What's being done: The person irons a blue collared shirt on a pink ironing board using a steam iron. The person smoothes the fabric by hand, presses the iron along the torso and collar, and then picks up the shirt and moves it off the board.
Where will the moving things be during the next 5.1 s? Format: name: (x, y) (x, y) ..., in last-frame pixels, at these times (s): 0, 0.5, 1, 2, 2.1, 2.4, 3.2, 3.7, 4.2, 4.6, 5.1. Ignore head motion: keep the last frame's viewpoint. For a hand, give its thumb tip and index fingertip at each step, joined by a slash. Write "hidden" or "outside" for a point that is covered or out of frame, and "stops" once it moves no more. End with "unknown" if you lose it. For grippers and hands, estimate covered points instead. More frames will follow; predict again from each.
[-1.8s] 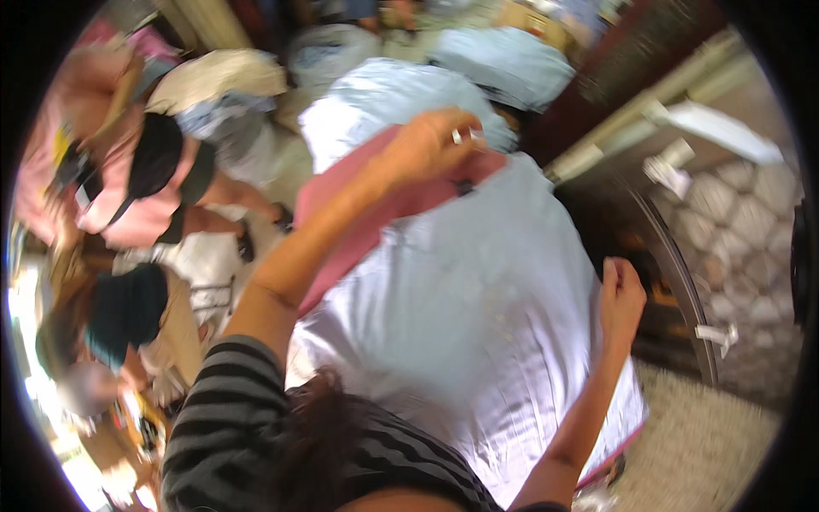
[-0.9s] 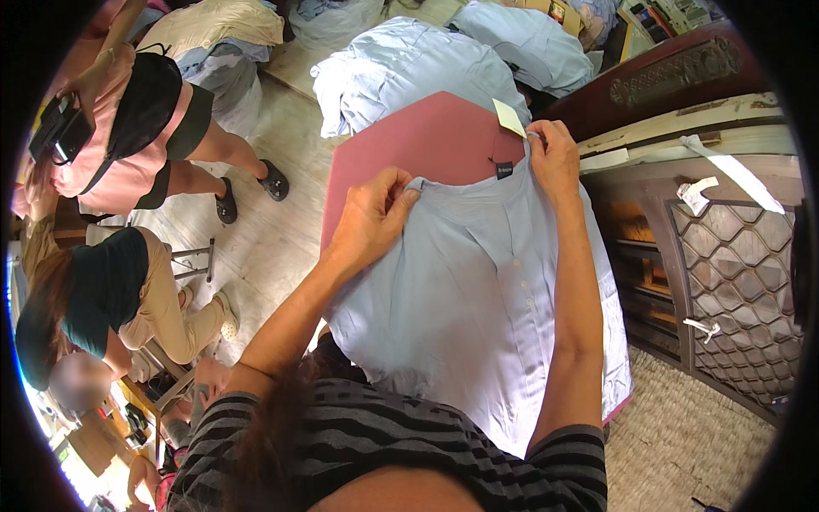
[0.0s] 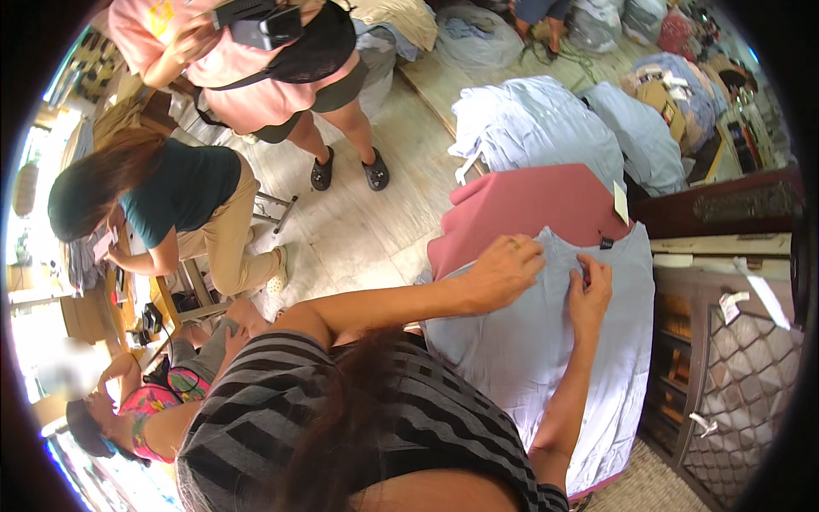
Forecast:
light blue shirt: (557, 339) (555, 344) (572, 357) (572, 357) (572, 357) (572, 357) (555, 372) (556, 375) (557, 407) (557, 420) (549, 431)
left hand: (529, 290)/(543, 264) (539, 287)/(554, 250) (543, 283)/(560, 249) (540, 272)/(556, 239) (541, 275)/(558, 244) (518, 289)/(538, 257) (472, 265)/(468, 254) (528, 255)/(548, 239) (547, 361)/(558, 356) (555, 481)/(556, 487) (571, 484)/(570, 487)
right hand: (575, 275)/(581, 259) (585, 278)/(590, 258) (556, 308)/(571, 289) (526, 309)/(553, 293) (530, 312)/(554, 296) (530, 314)/(554, 298) (502, 318)/(528, 300) (554, 293)/(573, 283) (495, 480)/(507, 483) (489, 501)/(494, 506) (498, 502)/(498, 506)

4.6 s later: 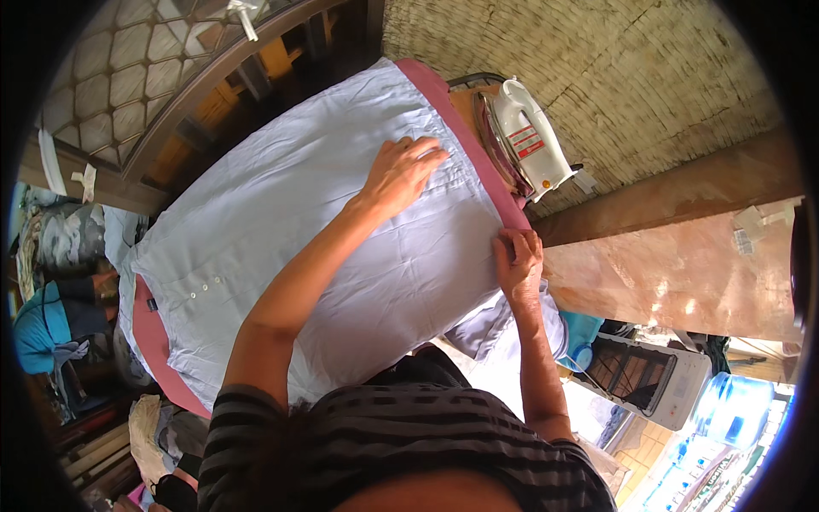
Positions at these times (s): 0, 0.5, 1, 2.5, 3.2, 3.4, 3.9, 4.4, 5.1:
light blue shirt: (333, 230) (352, 230) (346, 233) (322, 241) (318, 247) stops
white steam iron: (527, 138) (527, 138) (527, 138) (527, 138) (527, 138) (517, 135) (539, 164) (473, 162) (473, 171)
left hand: (429, 170)/(440, 162) (434, 135)/(439, 134) (425, 136)/(430, 130) (439, 171)/(437, 156) (440, 184)/(440, 162) (433, 182)/(438, 162) (427, 175)/(426, 169) (385, 202)/(371, 170) (379, 207)/(366, 174)
right hand: (497, 243)/(504, 233) (495, 230)/(501, 229) (474, 200)/(481, 194) (457, 170)/(466, 165) (474, 165)/(477, 150) (527, 131)/(540, 115) (537, 129)/(548, 135) (463, 126)/(479, 130) (462, 142)/(474, 143)

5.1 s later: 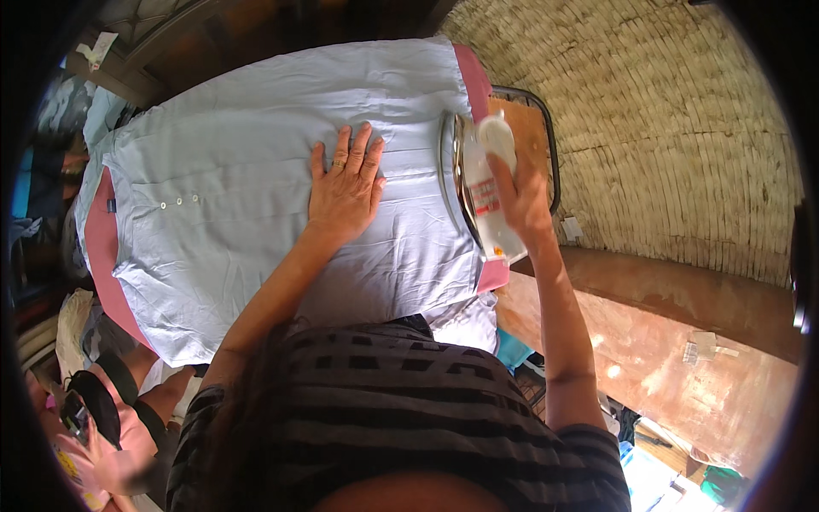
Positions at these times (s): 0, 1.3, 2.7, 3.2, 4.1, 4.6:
light blue shirt: (292, 192) (292, 192) (279, 163) (295, 181) stops
white steam iron: (486, 187) (414, 187) (228, 271) (237, 264) (360, 327) (540, 194)
left hand: (379, 179)/(379, 141) (289, 226)/(264, 194) (118, 223)/(116, 221) (166, 195)/(161, 177) (122, 260)/(120, 242) (126, 259)/(121, 247)
right hand: (491, 157)/(499, 161) (428, 191)/(437, 167) (221, 274)/(229, 250) (170, 307)/(185, 279) (360, 310)/(370, 297) (549, 164)/(552, 172)

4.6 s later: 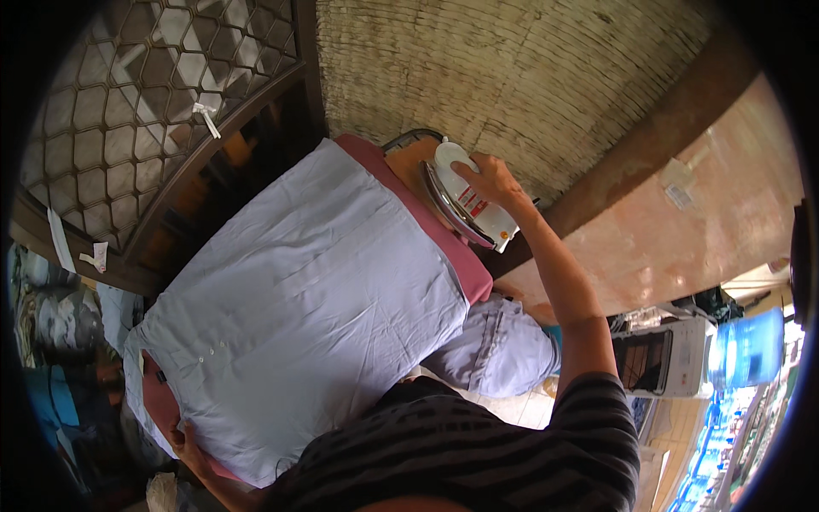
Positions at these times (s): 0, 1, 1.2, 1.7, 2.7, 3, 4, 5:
light blue shirt: (301, 307) (280, 322) (275, 328) (290, 325) (319, 303) (318, 296) (316, 306) (268, 331)
white steam iron: (467, 195) (460, 176) stops
left hand: (185, 423)/(177, 415) (187, 415)/(176, 409) (188, 419)/(182, 415) (188, 418)/(178, 413) (351, 165)/(359, 161) (349, 157)/(351, 156) (357, 163)/(361, 157) (233, 391)/(222, 386)
right hand: (454, 168)/(467, 172) (253, 278)/(240, 264) (175, 349)/(164, 342) (151, 340)/(144, 336) (412, 223)/(421, 215) (412, 224)/(420, 220) (415, 220)/(419, 214) (306, 262)/(296, 250)

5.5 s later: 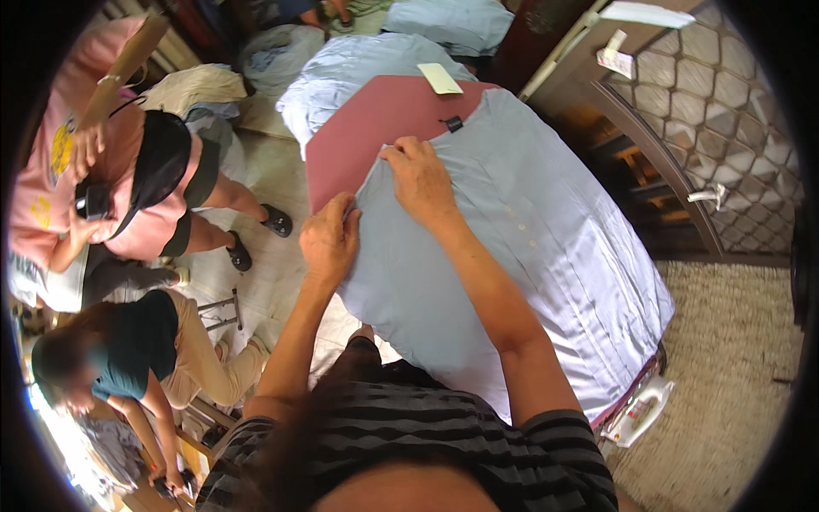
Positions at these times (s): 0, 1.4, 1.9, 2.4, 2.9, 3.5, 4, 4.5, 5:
light blue shirt: (512, 256) (514, 271) (514, 271) (498, 269) (492, 262) (490, 281) (496, 257) (478, 238) (482, 238)
white steam iron: (639, 410) (631, 421) (453, 267) (414, 202) (387, 199) (399, 226) (433, 249) (492, 247) (473, 217)
left hand: (357, 214)/(352, 197) (442, 239)/(436, 194) (386, 178)/(387, 149) (362, 215)/(351, 214) (349, 207)/(342, 212) (336, 201)/(333, 203) (369, 173)/(363, 168) (410, 164)/(394, 158) (403, 150)/(397, 155)
right hand: (396, 163)/(387, 152) (651, 404)/(648, 405) (451, 255)/(476, 253) (405, 175)/(436, 177) (366, 172)/(400, 167) (374, 200)/(406, 191) (430, 245)/(456, 243) (496, 222)/(514, 241) (473, 204)/(497, 211)

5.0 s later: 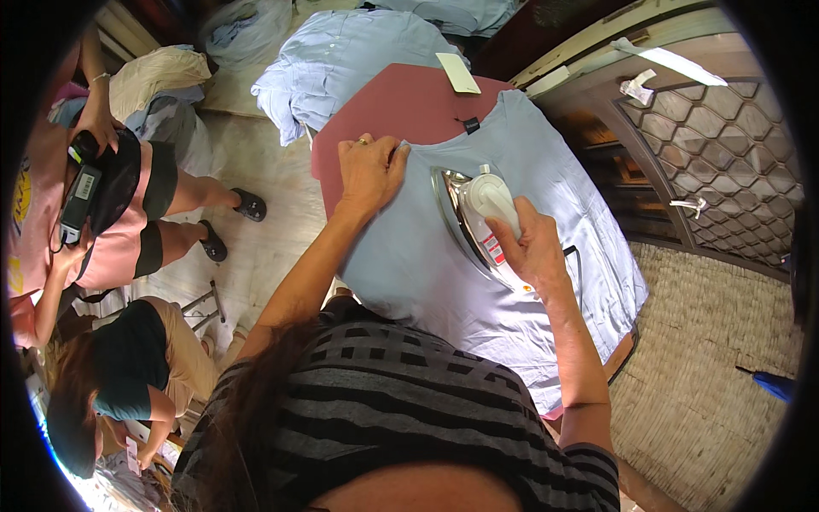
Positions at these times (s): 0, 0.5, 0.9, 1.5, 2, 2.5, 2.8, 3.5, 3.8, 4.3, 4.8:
light blue shirt: (499, 250) (498, 258) (492, 264) (481, 271) (495, 281) (502, 274) (499, 263) (509, 243) (501, 239) (490, 243) (490, 271)
white steam iron: (488, 228) (459, 199) (436, 182) (423, 224) (443, 243) (541, 286) (562, 216) (521, 171) (508, 172) (463, 165) (423, 161)
left hand: (407, 149)/(399, 153) (398, 173)/(386, 175) (381, 200)/(370, 203) (350, 190)/(342, 184) (355, 188)/(355, 170) (433, 172)/(425, 145) (438, 168)/(427, 158) (415, 147)/(416, 141) (413, 153)/(414, 139) (388, 154)/(383, 148) (366, 206)/(355, 211)
right hand: (491, 217)/(509, 221) (459, 188)/(479, 186) (434, 163)/(457, 167) (424, 219)/(447, 213) (445, 237)/(465, 230) (548, 271)/(555, 267) (562, 217)/(578, 206) (529, 185)/(541, 162) (518, 185)/(534, 162) (465, 171)/(490, 151) (408, 151)/(440, 145)

